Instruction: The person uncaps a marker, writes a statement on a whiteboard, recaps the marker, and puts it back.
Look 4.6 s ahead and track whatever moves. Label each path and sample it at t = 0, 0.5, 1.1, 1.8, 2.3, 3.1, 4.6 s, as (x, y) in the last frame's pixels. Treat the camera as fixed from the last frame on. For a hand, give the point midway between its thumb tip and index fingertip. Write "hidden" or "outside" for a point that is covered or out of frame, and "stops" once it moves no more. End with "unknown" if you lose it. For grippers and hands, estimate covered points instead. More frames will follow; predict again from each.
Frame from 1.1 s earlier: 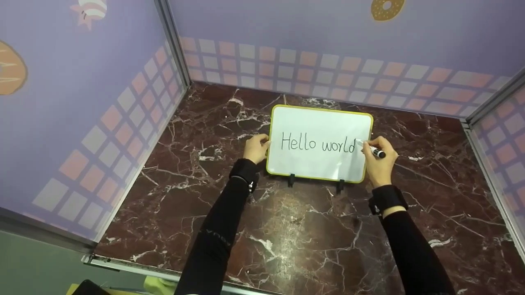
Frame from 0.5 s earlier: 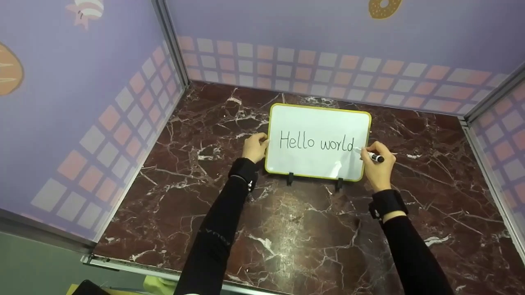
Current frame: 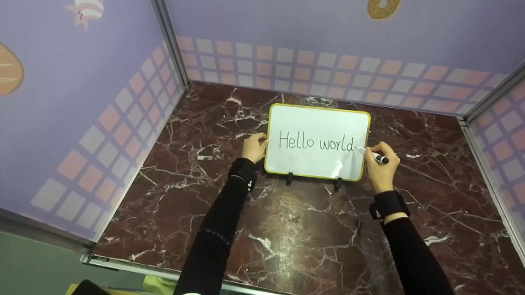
white whiteboard marker with black end: (376, 156) (377, 147) (377, 153) (376, 155) (376, 156) (383, 152) (352, 154)
left hand: (266, 137) (266, 137) (266, 137) (266, 137) (265, 137) (247, 137) (288, 146)
right hand: (366, 147) (369, 139) (368, 145) (369, 148) (369, 148) (377, 145) (344, 147)

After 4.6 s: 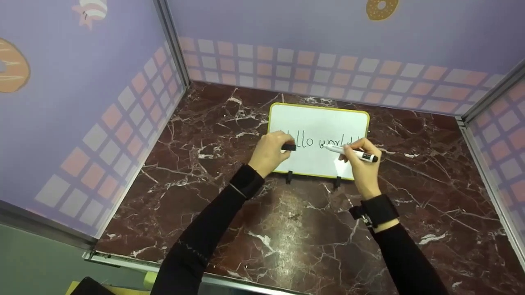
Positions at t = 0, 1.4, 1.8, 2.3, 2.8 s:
white whiteboard marker with black end: (351, 152) (345, 158) (345, 158) (333, 155) hidden
black marker cap: (289, 147) (311, 156) (312, 155) (306, 152) hidden
left hand: (288, 144) (314, 154) (314, 153) (307, 151) unknown
right hand: (343, 146) (334, 154) stops

